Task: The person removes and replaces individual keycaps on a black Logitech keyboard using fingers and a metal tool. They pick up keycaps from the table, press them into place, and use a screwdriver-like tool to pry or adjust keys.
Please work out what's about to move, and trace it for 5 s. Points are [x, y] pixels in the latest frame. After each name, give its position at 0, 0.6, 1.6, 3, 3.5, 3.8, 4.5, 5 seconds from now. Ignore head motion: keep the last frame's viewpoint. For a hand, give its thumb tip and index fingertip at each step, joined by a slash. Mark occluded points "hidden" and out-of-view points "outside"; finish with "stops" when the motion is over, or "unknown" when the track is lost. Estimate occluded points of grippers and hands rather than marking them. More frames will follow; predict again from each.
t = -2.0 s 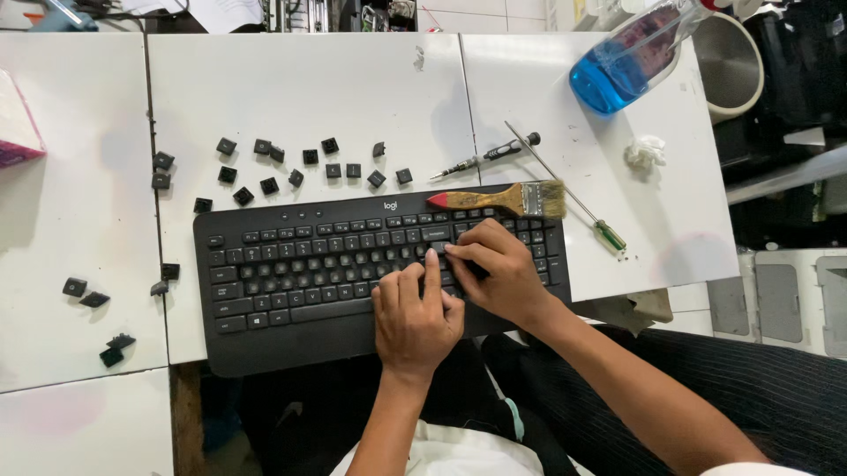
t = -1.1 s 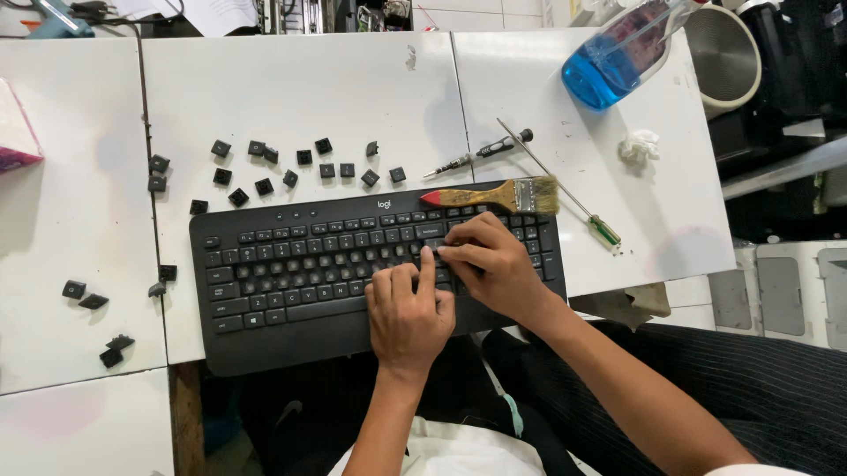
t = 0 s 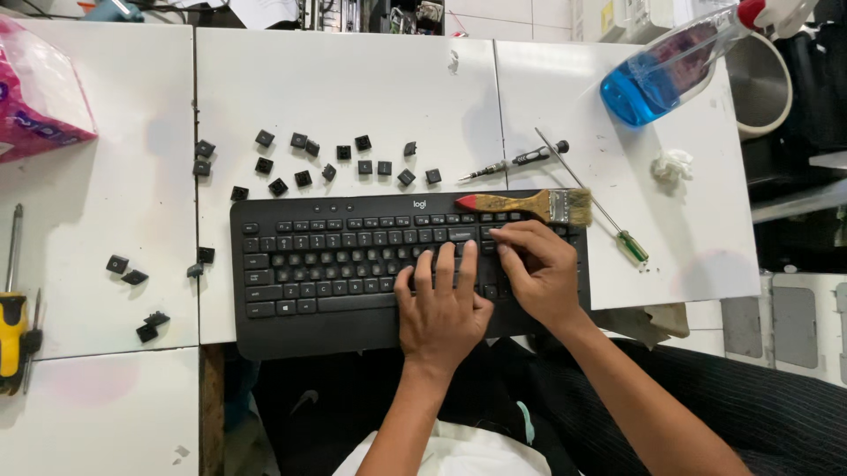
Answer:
black keycap: [406, 177] [406, 177] [408, 177] [447, 263] [450, 259] [448, 250] stops
left hand: [468, 295]/[471, 245] [468, 292]/[467, 250] [470, 293]/[469, 253] [448, 271]/[439, 266] [435, 272]/[440, 265] [431, 276]/[440, 270] [435, 260]/[438, 243] [435, 254]/[436, 254]
right hand: [505, 240]/[492, 229] [508, 235]/[497, 222] [411, 184]/[409, 166] [459, 269]/[451, 254] [463, 268]/[455, 249] [459, 255]/[451, 240] [451, 254]/[449, 244] [452, 256]/[447, 252]

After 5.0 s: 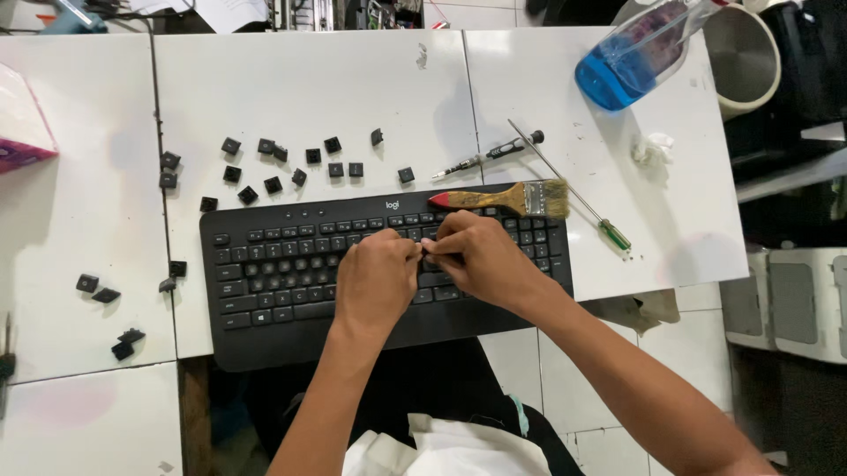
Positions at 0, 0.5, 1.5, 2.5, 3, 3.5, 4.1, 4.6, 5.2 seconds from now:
black keycap: [356, 169] [355, 169] [413, 247] [415, 244] hidden hidden hidden hidden hidden
black keycap: [169, 160] [169, 160] [169, 160] [169, 160] [169, 160] [169, 160] [169, 160] [169, 160] [166, 142]
left hand: [415, 255]/[417, 254] [347, 182]/[351, 153] [403, 259]/[407, 244] [410, 256]/[412, 246] [417, 278]/[413, 251] [433, 290]/[418, 252] [434, 292]/[414, 249] [422, 284]/[405, 246] [184, 155]/[170, 139]
right hand: [432, 256]/[427, 252] [432, 247]/[429, 243] [446, 244]/[439, 228] [445, 242]/[438, 226] [444, 244]/[437, 230] [433, 245]/[421, 229] [429, 244]/[416, 227] [437, 235]/[425, 225] [434, 233]/[425, 222]

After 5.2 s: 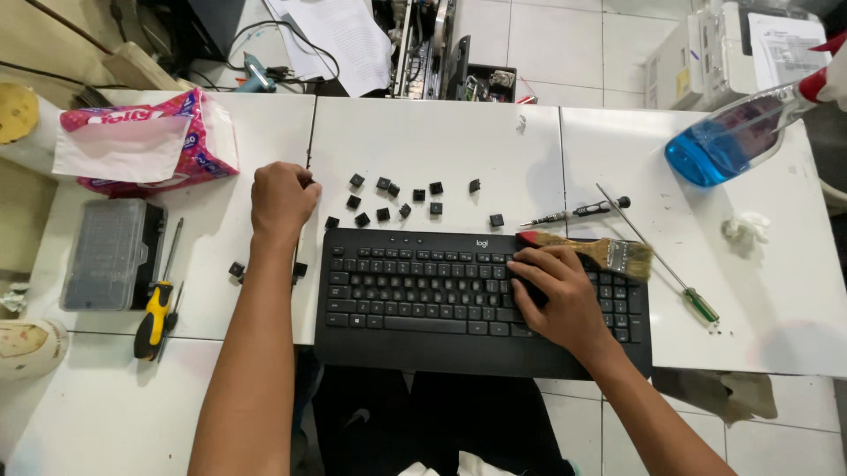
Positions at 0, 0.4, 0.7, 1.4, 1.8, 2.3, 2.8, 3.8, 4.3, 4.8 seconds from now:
black keycap: [306, 177] [350, 228] [355, 278] [353, 282] [388, 284] stops
left hand: [314, 188]/[308, 175] [355, 238]/[357, 222] [356, 288]/[358, 275] [353, 290]/[354, 277] [392, 291]/[393, 278] [396, 295]/[397, 281] [389, 292]/[389, 278] [395, 290]/[392, 291] [396, 284]/[390, 295] [394, 291]/[394, 290]

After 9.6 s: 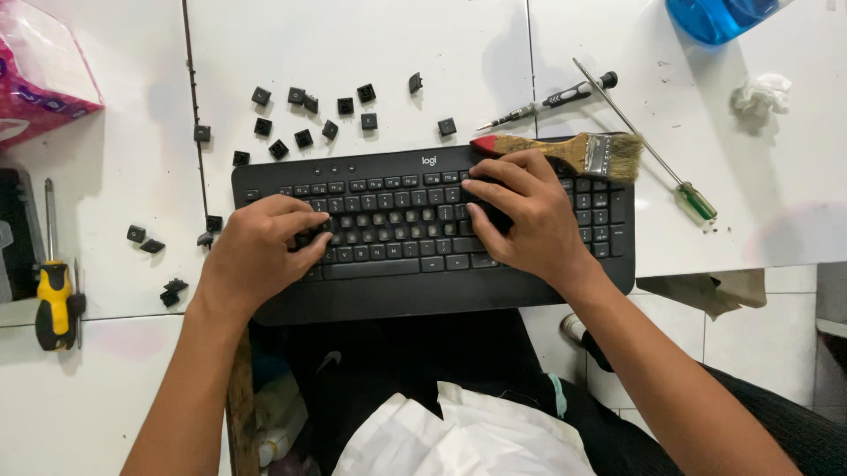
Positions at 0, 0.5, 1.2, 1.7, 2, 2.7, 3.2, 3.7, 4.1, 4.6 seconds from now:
black keycap: [324, 226] [325, 227] [302, 217] [325, 228] [324, 226] [331, 222] [332, 224] [332, 224] [324, 226] [321, 224]
left hand: [328, 236]/[325, 219] [328, 235]/[326, 217] [309, 221]/[302, 209] [331, 238]/[326, 222] [329, 233]/[325, 218] [326, 232]/[327, 222] [327, 230]/[327, 219] [335, 232]/[333, 209] [328, 231]/[328, 217] [323, 231]/[322, 218]

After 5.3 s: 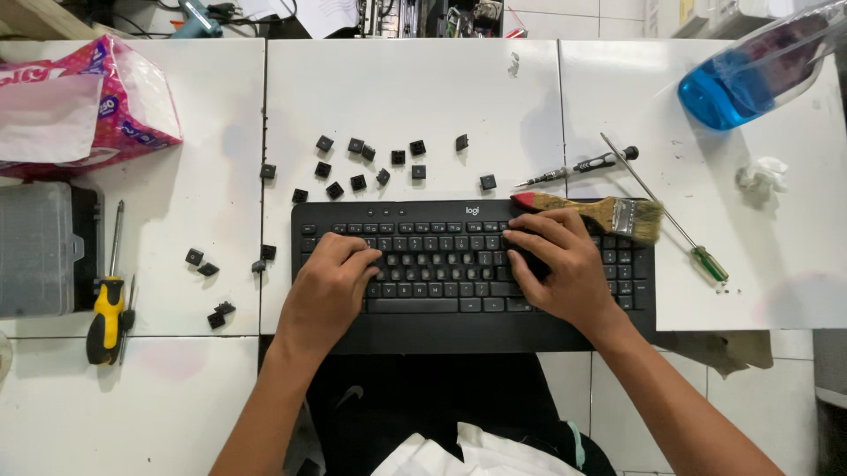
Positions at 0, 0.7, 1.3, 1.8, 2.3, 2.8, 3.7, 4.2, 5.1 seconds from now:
left hand: [373, 266]/[376, 255] [375, 262]/[377, 253] [379, 262]/[379, 251] [377, 261]/[378, 252] [377, 255]/[366, 268] [380, 272]/[369, 238] [383, 275]/[378, 251] [380, 280]/[382, 264] [256, 190]/[267, 153]

